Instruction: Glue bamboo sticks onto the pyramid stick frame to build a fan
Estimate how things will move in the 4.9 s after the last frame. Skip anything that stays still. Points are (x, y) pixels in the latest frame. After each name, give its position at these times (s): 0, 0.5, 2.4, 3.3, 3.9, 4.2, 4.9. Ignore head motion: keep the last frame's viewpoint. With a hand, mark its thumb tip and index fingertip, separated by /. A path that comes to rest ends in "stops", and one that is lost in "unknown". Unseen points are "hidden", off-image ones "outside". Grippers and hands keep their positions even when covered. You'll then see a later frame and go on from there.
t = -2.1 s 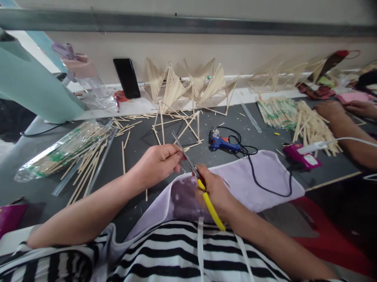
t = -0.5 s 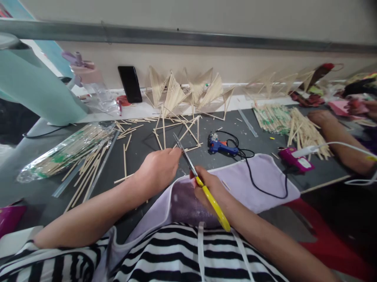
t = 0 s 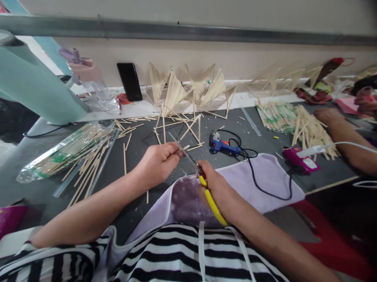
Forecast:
red and yellow scissors: (202, 178) (205, 177) (125, 172) stops
bamboo stick: (170, 155) (169, 157) hidden (144, 158) (125, 140) (131, 149) (151, 132)
pyramid stick frame: (178, 131) (178, 131) (178, 131) (178, 140) (178, 141) (178, 140) (180, 137)

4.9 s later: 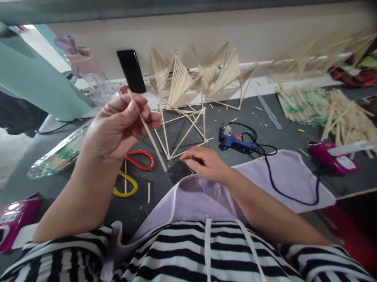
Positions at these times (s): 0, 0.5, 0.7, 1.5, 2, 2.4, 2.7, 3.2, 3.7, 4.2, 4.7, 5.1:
bamboo stick: (147, 130) (186, 142) (169, 130) (155, 117) (156, 119) (156, 120) (156, 120) (157, 120) (156, 120) (168, 149) (171, 155) (172, 156)
blue hot glue gun: (235, 142) (235, 142) (229, 142) (228, 163) (219, 168) (216, 170) (215, 170) (214, 170) (209, 175) (238, 145) (227, 141) (227, 142)
left hand: (139, 104)/(142, 105) (190, 151)/(193, 150) (176, 134)/(179, 132) (159, 116)/(162, 116) (159, 118)/(159, 120) (160, 117)/(159, 120) (161, 117)/(158, 121) (161, 117)/(159, 121) (160, 116)/(159, 120) (176, 142)/(176, 145) (182, 150)/(179, 154) (181, 151)/(180, 155)
right hand: (187, 163)/(180, 161) (188, 177)/(184, 175) (225, 146)/(215, 139) (216, 176)/(213, 172) (203, 180)/(207, 182) (198, 181)/(204, 181) (198, 182)/(203, 182) (198, 181)/(203, 182) (198, 186)/(203, 184) (213, 154)/(216, 152) (209, 148)/(215, 152) (209, 148)/(214, 153)

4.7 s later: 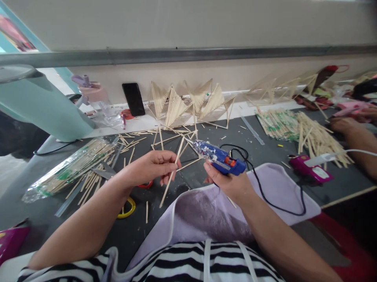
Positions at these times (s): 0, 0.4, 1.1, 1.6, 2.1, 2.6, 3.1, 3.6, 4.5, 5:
bamboo stick: (172, 172) (172, 172) (173, 173) (171, 176) (168, 178) (141, 150) (134, 145) (140, 149) (151, 153) (155, 150)
blue hot glue gun: (219, 157) (219, 159) (218, 160) (217, 161) (217, 161) (225, 151) (220, 149) (217, 154) stops
left hand: (181, 167)/(179, 170) (181, 168)/(179, 171) (182, 169)/(181, 172) (182, 169)/(180, 174) (178, 169)/(179, 175) (147, 143)/(150, 146) (137, 141)/(142, 140) (143, 144)/(148, 144) (155, 147)/(158, 148) (159, 146)/(162, 146)
right hand: (204, 164)/(210, 168) (204, 164)/(209, 169) (203, 166)/(211, 172) (204, 166)/(209, 171) (204, 165)/(209, 170) (220, 154)/(224, 153) (217, 157)/(223, 149) (208, 154)/(202, 152) (198, 157)/(198, 163) (200, 167)/(198, 170)

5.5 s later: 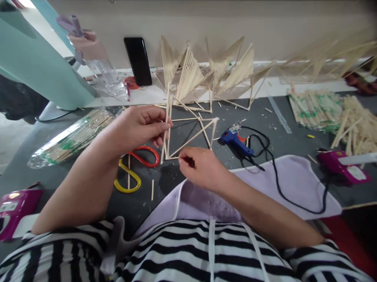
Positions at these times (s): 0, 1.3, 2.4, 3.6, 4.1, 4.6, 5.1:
bamboo stick: (166, 125) (172, 131) (175, 129) (178, 128) (172, 128) stops
left hand: (172, 128)/(172, 130) (177, 133)/(171, 138) (170, 135)/(172, 137) (161, 148)/(169, 149) (161, 146)/(168, 148) (160, 137)/(171, 133) (160, 137)/(167, 137)
right hand: (184, 161)/(182, 166) (189, 153)/(185, 155) (176, 125)/(179, 132) unknown

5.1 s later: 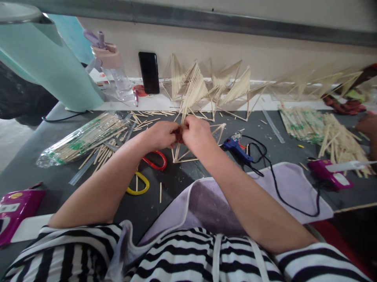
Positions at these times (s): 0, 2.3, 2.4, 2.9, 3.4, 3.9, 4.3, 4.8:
right hand: (185, 127)/(181, 129) (190, 134)/(190, 140) (207, 124)/(208, 132) (191, 112)/(184, 106) (183, 117)/(177, 112) (186, 116)/(181, 113) stops

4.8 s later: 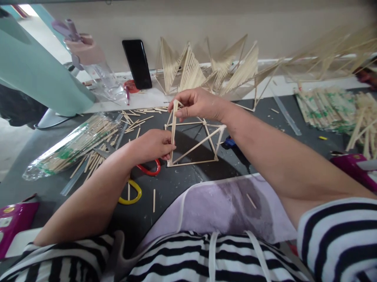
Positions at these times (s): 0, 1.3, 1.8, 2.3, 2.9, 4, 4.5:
left hand: (175, 148)/(174, 151) (178, 136)/(174, 143) (178, 136)/(173, 144) (178, 136)/(173, 144) (178, 136)/(174, 144) (180, 132)/(172, 141) (181, 114)/(172, 124)

